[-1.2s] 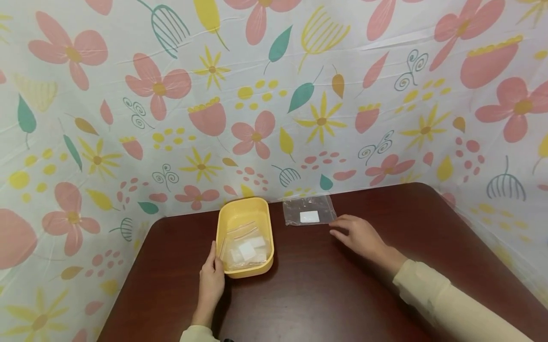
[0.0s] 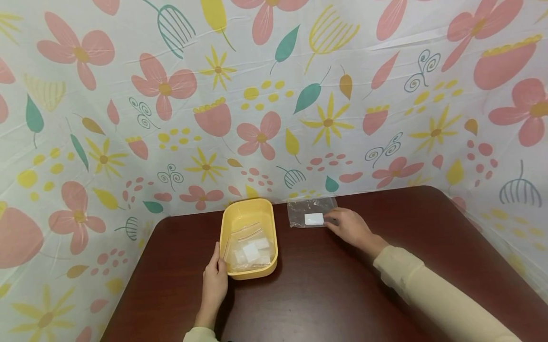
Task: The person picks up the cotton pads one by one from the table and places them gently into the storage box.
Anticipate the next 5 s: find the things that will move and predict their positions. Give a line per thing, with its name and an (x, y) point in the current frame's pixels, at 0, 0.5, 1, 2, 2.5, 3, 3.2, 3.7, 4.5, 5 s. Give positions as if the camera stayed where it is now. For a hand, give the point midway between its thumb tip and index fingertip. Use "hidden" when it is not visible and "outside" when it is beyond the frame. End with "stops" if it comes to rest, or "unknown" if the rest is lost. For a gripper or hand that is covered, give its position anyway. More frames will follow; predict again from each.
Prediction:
clear plastic bag with white cotton pad: (313, 213) (313, 212) (311, 214) (312, 216) (310, 211) (307, 202) (307, 202) (306, 203) (290, 210) (270, 219)
right hand: (332, 221) (330, 223) (331, 225) (335, 223) (335, 216) (334, 209) (334, 208) (333, 209) (315, 216) (295, 223)

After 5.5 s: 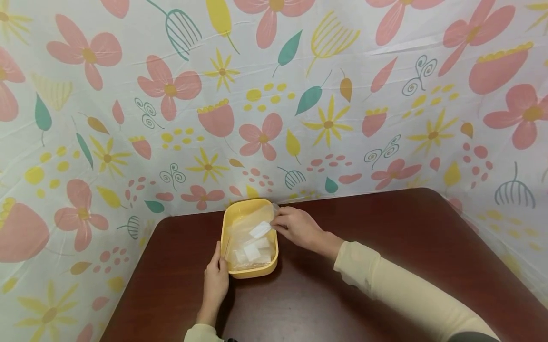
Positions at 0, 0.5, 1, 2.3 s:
clear plastic bag with white cotton pad: (254, 225) (252, 228) (250, 235) (249, 243)
right hand: (280, 228) (279, 230) (277, 237) (277, 250)

